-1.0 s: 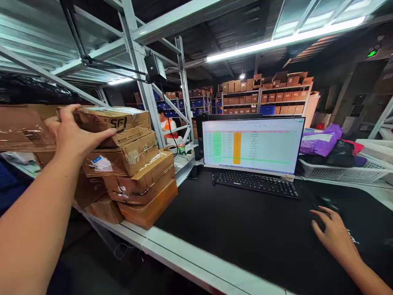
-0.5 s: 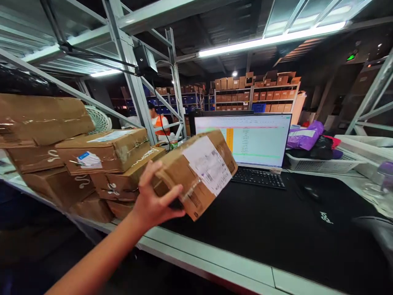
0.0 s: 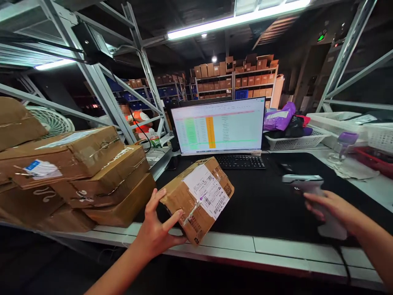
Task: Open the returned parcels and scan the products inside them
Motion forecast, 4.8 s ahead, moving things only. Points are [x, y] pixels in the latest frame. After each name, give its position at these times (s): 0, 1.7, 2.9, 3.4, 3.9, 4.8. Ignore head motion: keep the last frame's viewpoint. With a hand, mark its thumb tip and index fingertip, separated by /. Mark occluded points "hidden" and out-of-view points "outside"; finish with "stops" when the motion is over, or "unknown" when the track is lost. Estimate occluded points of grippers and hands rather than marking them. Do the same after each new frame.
small cardboard parcel with white label: [198, 197] [198, 202] [204, 199] [208, 198] [207, 198] [205, 196]
gray barcode scanner: [316, 201] hidden [347, 194] stops
black utility knife: hidden hidden hidden [277, 170] [267, 176] [240, 192]
left hand: [187, 224]/[182, 212] [189, 219]/[189, 209] [189, 211]/[192, 206] [202, 212]/[200, 209] [202, 203]/[202, 205] [194, 206]/[196, 204]
right hand: [301, 193]/[308, 205] [284, 168]/[286, 161] [275, 169]/[278, 168] [270, 168]/[272, 164] unknown

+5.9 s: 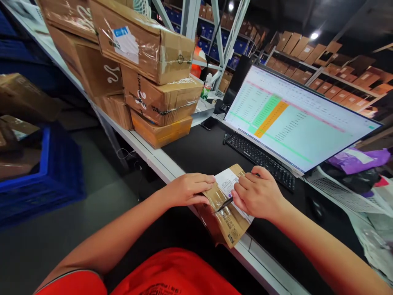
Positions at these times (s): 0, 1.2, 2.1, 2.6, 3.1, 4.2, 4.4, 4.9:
small cardboard parcel with white label: [226, 205] [231, 196] [216, 184] [219, 184] [221, 183] stops
black utility knife: [227, 202] [252, 169] [253, 198] [244, 197] [250, 199] hidden hidden [304, 197]
left hand: [210, 203]/[216, 189] [245, 234]/[236, 196] [199, 175]/[215, 170] [201, 193]/[217, 172] [220, 185]/[215, 174] [219, 179]/[215, 172] [220, 179]/[216, 173] [221, 183]/[218, 173]
right hand: [232, 189]/[241, 194] [255, 174]/[251, 182] [262, 202]/[256, 199] [248, 201]/[251, 197] [253, 203]/[258, 200] [313, 203]/[312, 200] [298, 188]/[296, 183] [239, 186]/[236, 171]

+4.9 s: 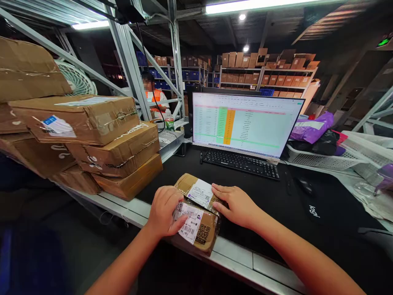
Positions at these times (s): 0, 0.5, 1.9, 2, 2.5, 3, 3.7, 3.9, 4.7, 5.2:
small cardboard parcel with white label: [196, 211] [198, 214] [194, 220] [195, 215] [196, 222] [201, 219] [195, 219] [192, 216] [181, 205] [176, 178]
clear bubble wrap pouch: hidden hidden [197, 212] [197, 212] [197, 212] [197, 212] [182, 209] [183, 209] [188, 196] [254, 178]
left hand: [187, 213]/[184, 203] [205, 215]/[191, 206] [193, 288]/[200, 255] [194, 288]/[201, 255] [183, 216]/[186, 204] [191, 221]/[194, 179] [163, 197]/[167, 203] unknown
right hand: [214, 205]/[210, 190] [210, 208]/[213, 192] [217, 192]/[208, 189] [214, 195]/[207, 196] [223, 184]/[223, 192] [238, 220]/[233, 222] [213, 209]/[186, 195] [205, 214]/[184, 194] [205, 185]/[201, 176] [258, 169]/[257, 167]

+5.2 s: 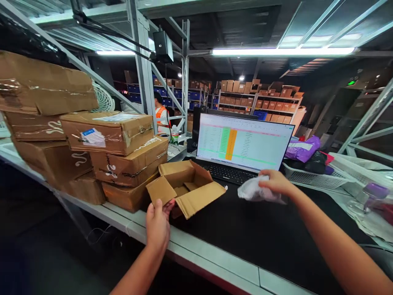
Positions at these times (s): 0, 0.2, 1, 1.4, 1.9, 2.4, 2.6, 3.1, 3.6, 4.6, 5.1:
small cardboard parcel with white label: [185, 188] [188, 184] [191, 179] stops
clear bubble wrap pouch: [258, 190] [258, 202] [273, 219] [265, 213] [261, 206] [253, 214] [251, 206] [248, 208] [248, 206] [254, 219] [254, 219]
round white cosmetic jar: hidden hidden [287, 227] [278, 224] [282, 213] [281, 197] [277, 210] [287, 209] stops
round white cosmetic jar: hidden hidden [257, 215] [255, 210] [255, 208] [248, 217] [249, 211] [246, 212] [246, 208] [251, 212] [250, 214]
white jar lid with logo: hidden hidden hidden hidden [258, 205] [250, 213] [250, 207] [247, 209] [250, 209] [254, 209] [253, 212]
left hand: [162, 196]/[163, 197] [175, 198]/[176, 197] [252, 214]/[246, 213] [248, 198]/[241, 203] [240, 190]/[235, 190] [237, 207]/[239, 206] [236, 199]/[236, 196] [244, 196]/[238, 196] [243, 197]/[243, 195] [243, 197]/[252, 203] [244, 201]/[253, 212]
right hand: [260, 183]/[259, 181] [259, 194]/[256, 191] [280, 224]/[271, 202] [277, 232]/[268, 214] [283, 218]/[273, 210] [285, 198]/[279, 194] [278, 208]/[272, 204] [271, 226]/[263, 225] [260, 220]/[251, 210] [251, 214]/[254, 198] [241, 226]/[256, 199]

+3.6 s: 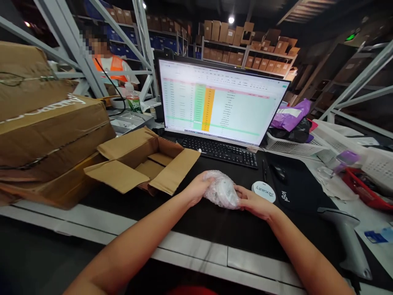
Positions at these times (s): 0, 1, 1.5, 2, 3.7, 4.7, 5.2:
clear bubble wrap pouch: [220, 190] [225, 213] stops
round white cosmetic jar: [219, 190] [230, 190] [226, 193] [217, 193] [221, 191] stops
white jar lid with logo: [222, 193] [227, 192] [225, 197] [229, 198] [240, 209] stops
white powder puff: hidden hidden hidden [218, 195] [242, 191] [227, 189] [221, 192]
left hand: [217, 178]/[217, 175] [216, 178]/[227, 182] [216, 183]/[227, 192] [217, 178]/[230, 187] [214, 180]/[230, 182] [216, 179]/[232, 185] [216, 178]/[230, 187]
right hand: [233, 203]/[225, 190] [223, 198]/[229, 177] [211, 212]/[230, 179] [238, 205]/[223, 195] [245, 182]/[247, 184] [239, 188]/[239, 181] [226, 202]/[218, 197]

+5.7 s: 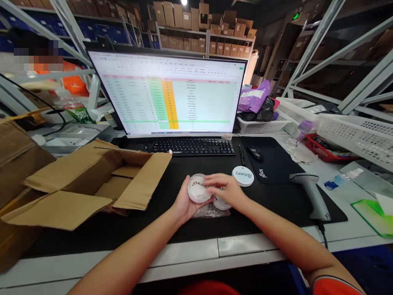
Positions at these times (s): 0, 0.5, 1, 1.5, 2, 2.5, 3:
round white cosmetic jar: [243, 175] [243, 175] [243, 175] [243, 175] [238, 177] [216, 178] [180, 184]
round white cosmetic jar: [199, 188] [195, 184] [200, 197] [200, 194] [207, 203] [188, 213] [188, 213]
white jar lid with logo: [222, 202] [223, 184] [205, 196] [203, 193] [208, 201] [184, 215] [184, 215]
right hand: [207, 188]/[204, 183] [219, 202]/[217, 167] [197, 223]/[209, 180] [198, 209]/[201, 176] [233, 187]/[231, 164] [217, 178]/[217, 162] [189, 184]/[190, 166]

